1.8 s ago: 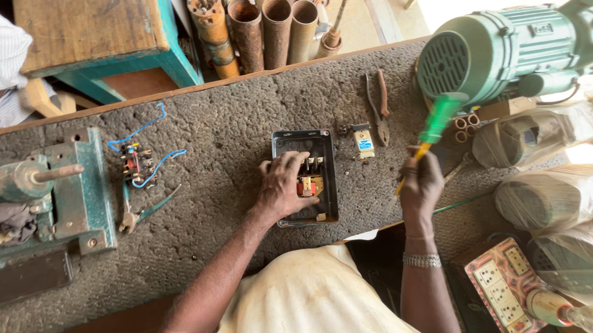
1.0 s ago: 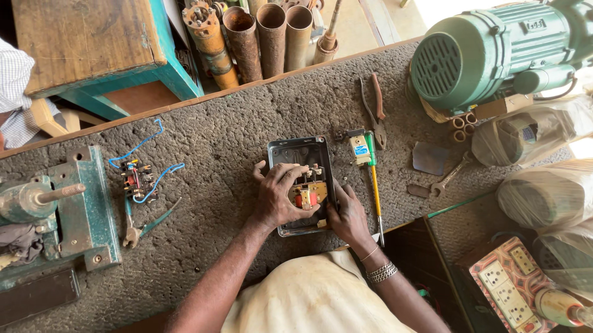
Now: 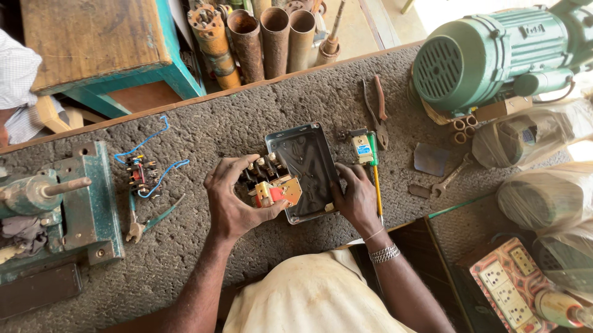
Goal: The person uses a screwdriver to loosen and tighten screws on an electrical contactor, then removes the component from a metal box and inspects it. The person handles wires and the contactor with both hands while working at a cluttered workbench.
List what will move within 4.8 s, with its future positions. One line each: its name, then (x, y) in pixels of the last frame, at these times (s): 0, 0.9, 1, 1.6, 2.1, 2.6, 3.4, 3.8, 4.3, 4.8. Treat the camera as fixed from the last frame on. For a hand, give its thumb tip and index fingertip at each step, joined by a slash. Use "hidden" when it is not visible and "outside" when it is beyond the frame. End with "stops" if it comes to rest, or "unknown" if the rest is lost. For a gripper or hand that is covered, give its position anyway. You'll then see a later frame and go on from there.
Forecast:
contactor with red coil: (270, 183) (247, 201) (246, 202) (271, 210) (282, 213) (278, 211) (291, 207) (290, 209) (282, 207) (283, 211)
left hand: (285, 201)/(256, 160) (265, 221)/(229, 177) (267, 224)/(231, 179) (292, 237)/(260, 190) (300, 239)/(275, 197) (296, 239)/(267, 190) (270, 218)/(277, 218) (281, 214)/(282, 212) (276, 211)/(278, 208) (268, 216)/(275, 211)
right hand: (333, 182)/(336, 164) (289, 191)/(288, 187) (281, 190)/(278, 183) (284, 207)/(280, 201) (287, 210)/(282, 201) (291, 212)/(282, 204) (307, 207)/(298, 204) (305, 211)/(297, 206) (301, 210)/(291, 205) (295, 218)/(289, 210)

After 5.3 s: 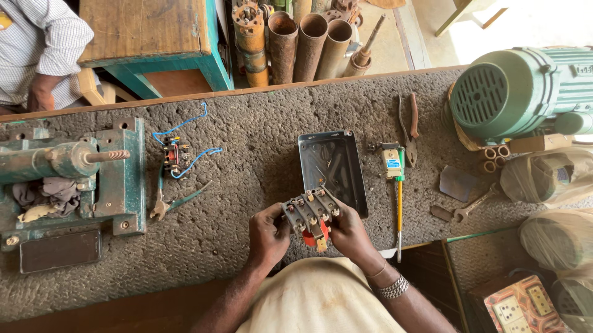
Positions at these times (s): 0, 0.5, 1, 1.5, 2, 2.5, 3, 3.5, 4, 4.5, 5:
contactor with red coil: (311, 216) (328, 222) (330, 230) (323, 226) stops
left hand: (287, 216)/(294, 218) (295, 214)/(306, 207) (306, 206)/(308, 202) (302, 203)/(302, 197) (298, 201)/(301, 197) (297, 200)/(302, 197) (293, 203)/(300, 194) (297, 204)/(303, 204) (305, 220)/(305, 199) (314, 225)/(315, 197) (313, 227)/(309, 201)
right hand: (320, 226)/(311, 204) (324, 216)/(323, 207) (334, 206)/(326, 193) (353, 216)/(335, 187) (342, 234)/(341, 205) (332, 229)/(334, 215) (346, 270)/(342, 200) (329, 237)/(335, 196) (332, 216)/(328, 194) (337, 214)/(328, 200) (340, 216)/(330, 205)

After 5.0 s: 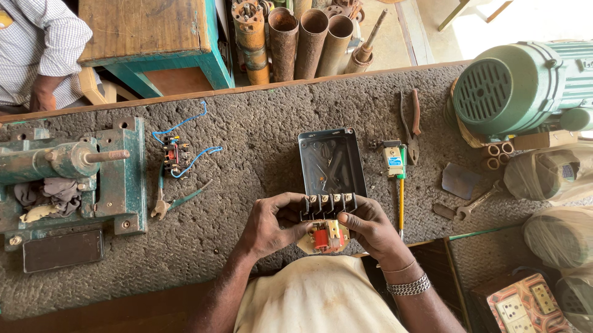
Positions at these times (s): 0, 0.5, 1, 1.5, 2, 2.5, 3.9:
contactor with red coil: (326, 221) (329, 220) (332, 221) (324, 222) (322, 226) (323, 229) (331, 233)
left hand: (314, 226)/(310, 200) (311, 225)/(309, 192) (314, 228)/(313, 206) (306, 229)/(308, 209) (302, 230)/(305, 208) (303, 232)/(304, 207) (313, 233)/(312, 206)
right hand: (341, 215)/(331, 203) (344, 214)/(334, 201) (348, 214)/(336, 206) (350, 226)/(336, 204) (348, 234)/(334, 206) stops

